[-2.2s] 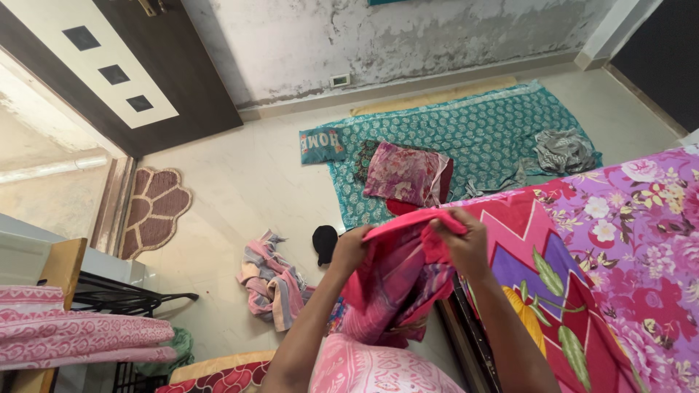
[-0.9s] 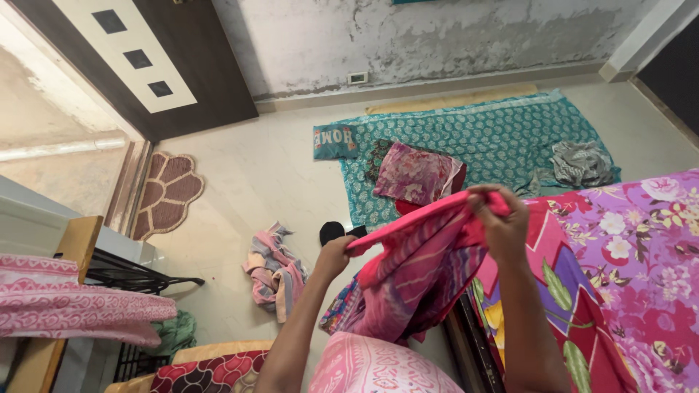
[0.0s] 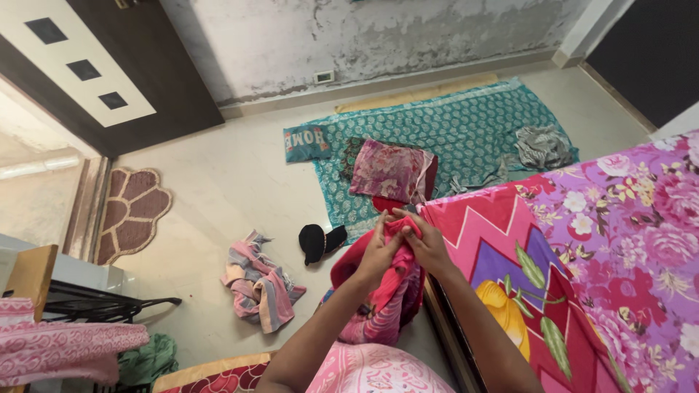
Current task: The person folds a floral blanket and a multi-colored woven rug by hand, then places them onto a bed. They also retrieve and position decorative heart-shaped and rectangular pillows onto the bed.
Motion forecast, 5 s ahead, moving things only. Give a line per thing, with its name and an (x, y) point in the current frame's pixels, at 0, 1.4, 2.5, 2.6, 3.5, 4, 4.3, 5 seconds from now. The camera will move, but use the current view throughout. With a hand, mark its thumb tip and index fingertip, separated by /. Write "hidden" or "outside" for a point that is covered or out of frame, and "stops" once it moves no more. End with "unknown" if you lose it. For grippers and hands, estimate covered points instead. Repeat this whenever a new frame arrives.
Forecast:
pink and multicolored patchwork cloth: (382, 278) (393, 281) (416, 272) (425, 269) (388, 271) (415, 257) (429, 253) (450, 238)
left hand: (400, 232)/(392, 215) (402, 240)/(408, 232) (393, 271)/(395, 261) (387, 260)/(389, 253) (415, 221)/(414, 198) (368, 243)/(368, 224) (343, 248)/(343, 237) (332, 278)/(333, 271)
right hand: (403, 225)/(396, 209) (430, 242)/(431, 230) (485, 230)/(488, 220) (507, 225)/(511, 219) (419, 230)/(421, 209) (478, 202)/(477, 190) (515, 190)/(520, 181) (551, 173)/(560, 167)

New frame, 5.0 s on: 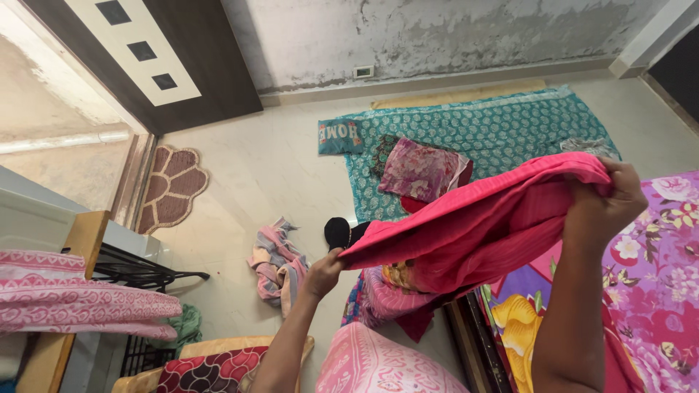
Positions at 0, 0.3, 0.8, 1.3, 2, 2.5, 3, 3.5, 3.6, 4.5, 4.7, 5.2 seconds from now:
pink and multicolored patchwork cloth: (464, 235) (479, 222) (393, 221) (362, 264) (371, 275) (384, 276) (404, 258) (422, 255) (423, 258) (407, 235) (395, 228) (353, 201)
left hand: (342, 266)/(344, 259) (334, 248)/(326, 238) (307, 247)/(301, 227) (367, 245)/(350, 221) (370, 242)/(357, 234) (383, 231)/(381, 234) (379, 278)/(378, 256) (376, 273)/(372, 258) (376, 274)/(378, 260) (309, 200)/(309, 205) (305, 182)/(301, 191) (278, 145)/(276, 153)
right hand: (574, 175)/(584, 169) (602, 156)/(622, 151) (479, 119)/(497, 99) (379, 201)/(390, 194) (387, 242)/(382, 236) (411, 238)/(407, 232) (464, 216)/(461, 207) (495, 216)/(493, 203) (498, 221)/(496, 205) (510, 200)/(513, 199) (491, 197)/(503, 190) (455, 141)/(461, 138)

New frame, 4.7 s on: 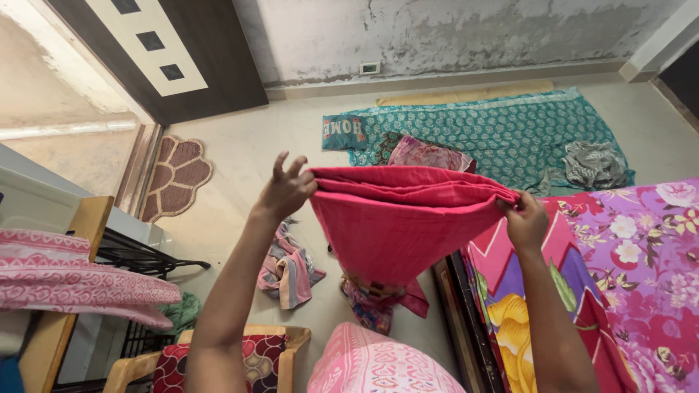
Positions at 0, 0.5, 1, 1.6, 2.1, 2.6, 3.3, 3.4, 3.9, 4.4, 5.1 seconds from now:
pink and multicolored patchwork cloth: (399, 229) (357, 200) (379, 160) (350, 195) (402, 193) (383, 192) (356, 235) (354, 241) (351, 281) (340, 271) (332, 271)
left hand: (310, 180)/(306, 189) (283, 142)/(282, 150) (218, 147)/(222, 157) (228, 122)/(231, 126) (233, 137)/(240, 144) (279, 141)/(277, 151) (277, 230)/(266, 202) (337, 232)/(310, 190) (359, 240)/(355, 226) (330, 231)/(336, 223) (321, 225)/(327, 219)
right hand: (498, 201)/(510, 195) (463, 143)/(469, 141) (477, 54)/(501, 45) (507, 102)/(516, 86) (519, 90)/(530, 74) (543, 94)/(563, 91) (407, 187)/(406, 177) (386, 204)/(386, 192) (370, 245)/(370, 222) (383, 270)/(377, 258) (368, 275)/(360, 255)

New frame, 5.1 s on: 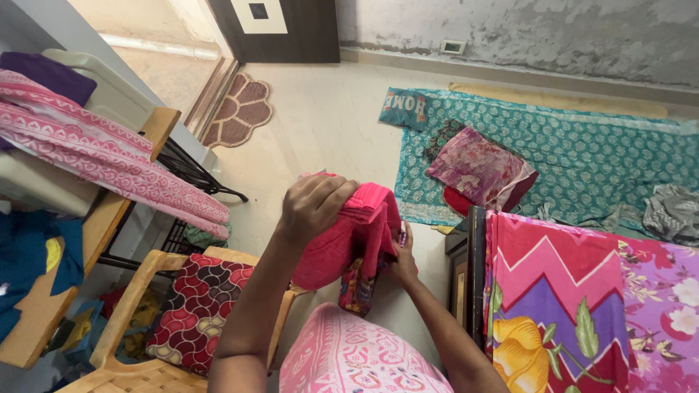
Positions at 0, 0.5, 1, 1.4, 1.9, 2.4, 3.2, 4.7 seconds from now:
pink and multicolored patchwork cloth: (349, 240) (353, 235) (365, 229) (362, 235) (365, 230) (369, 225) (365, 216) (382, 174)
left hand: (346, 188)/(353, 183) (349, 185)/(344, 169) (378, 177)/(369, 155) (377, 182)/(372, 164) (377, 179)/(365, 157) (391, 168)/(382, 141) (394, 143)/(369, 99) (323, 96)/(331, 96)
right hand: (384, 255)/(381, 235) (415, 228)/(418, 225) (395, 242)/(401, 237) (391, 240)/(394, 227) (405, 240)/(407, 235) (381, 253)/(393, 245) (416, 231)/(415, 234) (525, 190)/(521, 187)

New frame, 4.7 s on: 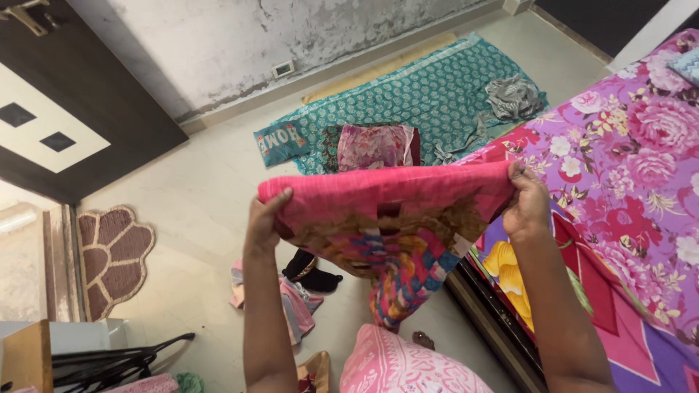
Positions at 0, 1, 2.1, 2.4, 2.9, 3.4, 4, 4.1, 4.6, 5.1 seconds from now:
pink and multicolored patchwork cloth: (393, 227) (368, 204) (372, 196) (394, 186) (494, 173) (678, 189) outside outside (561, 255) (549, 266)
left hand: (284, 192)/(287, 185) (254, 168)/(262, 155) (298, 138)/(302, 144) (308, 124)/(311, 126) (391, 35)/(388, 36) (588, 7)/(590, 11) outside outside (495, 208)/(494, 213) (468, 228)/(465, 220)
right hand: (516, 165)/(510, 164) (523, 118)/(511, 110) (475, 127)/(471, 128) (513, 126)/(501, 129) outside outside outside outside (607, 325)/(609, 327) (575, 338)/(608, 356)

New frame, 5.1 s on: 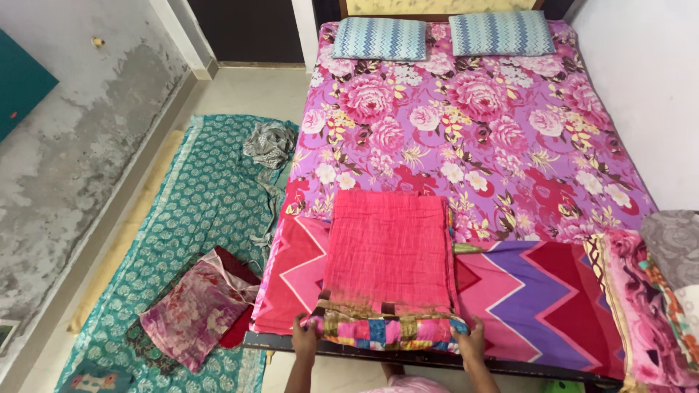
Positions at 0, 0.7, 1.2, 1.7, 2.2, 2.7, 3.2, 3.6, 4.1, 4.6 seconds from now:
pink and multicolored patchwork cloth: (391, 275) (402, 228) (400, 226) (394, 221) (409, 206) (461, 250) (557, 335) (661, 354) outside outside
left hand: (314, 315)/(307, 308) (341, 195)/(338, 196) (361, 239)/(361, 244) (354, 223)/(357, 224) (354, 199)/(355, 197) (392, 207)/(383, 198) (480, 252)/(475, 237) (596, 249)/(588, 237) outside outside
right hand: (449, 319)/(474, 307) (466, 208)/(466, 216) (440, 245)/(441, 252) (434, 231)/(430, 237) (464, 201)/(457, 200) (542, 251)/(538, 251) (688, 380)/(675, 375) outside outside outside

